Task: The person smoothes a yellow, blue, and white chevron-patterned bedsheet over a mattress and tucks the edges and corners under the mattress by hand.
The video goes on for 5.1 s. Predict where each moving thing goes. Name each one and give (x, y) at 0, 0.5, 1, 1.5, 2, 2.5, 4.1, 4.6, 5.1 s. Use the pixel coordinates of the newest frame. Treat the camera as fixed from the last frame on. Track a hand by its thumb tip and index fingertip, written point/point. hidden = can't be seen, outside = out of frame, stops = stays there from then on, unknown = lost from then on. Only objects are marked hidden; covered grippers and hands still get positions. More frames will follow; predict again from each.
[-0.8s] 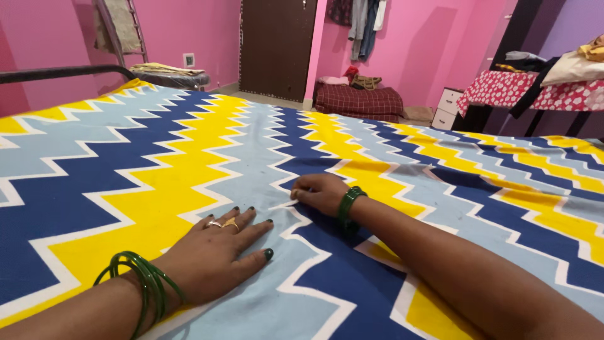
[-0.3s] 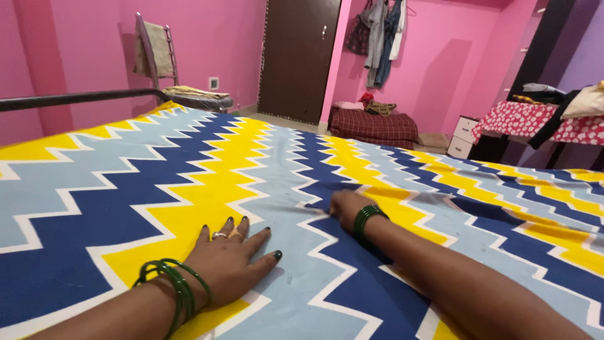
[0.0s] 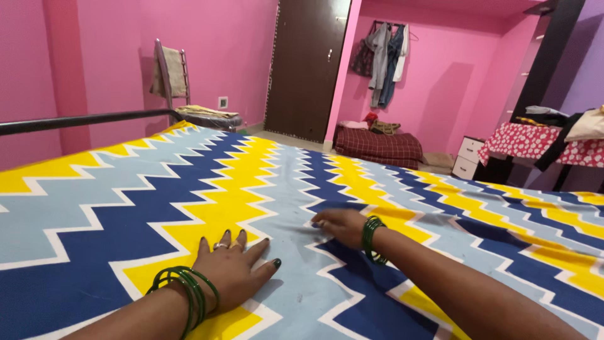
yellow, blue and white chevron bedsheet: (316, 231) (305, 222) (305, 230) (313, 234) (277, 237) (290, 240) (400, 272) (400, 276) (460, 308)
left hand: (276, 268)/(267, 241) (272, 267)/(263, 239) (270, 269)/(262, 239) (254, 249)/(250, 218) (165, 263)/(182, 240) (170, 261)/(169, 234) (152, 273)/(168, 249) unknown
right hand: (324, 225)/(317, 223) (306, 213)/(306, 202) (318, 207)/(319, 202) (284, 229)/(268, 218) (202, 281)/(188, 258) (260, 260)/(260, 237) outside/(432, 304) outside/(447, 305) (445, 333)/(431, 293)

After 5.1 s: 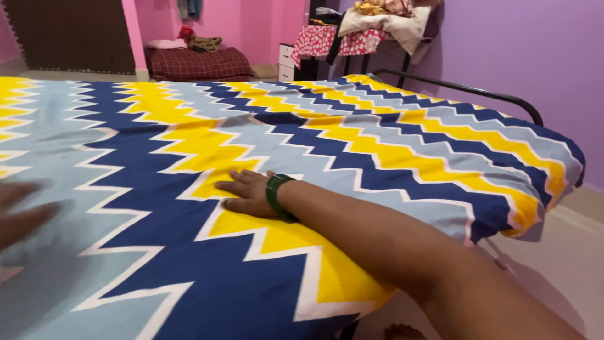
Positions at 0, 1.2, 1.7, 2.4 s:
yellow, blue and white chevron bedsheet: (236, 184) (285, 164) (322, 143) (361, 159)
left hand: (120, 188)/(100, 168) (295, 199)/(288, 181) (271, 213)/(284, 188) (264, 225)/(269, 209)
right hand: (223, 206)/(217, 184) (302, 185)/(293, 179) (425, 234)/(372, 189) (448, 261)/(412, 202)

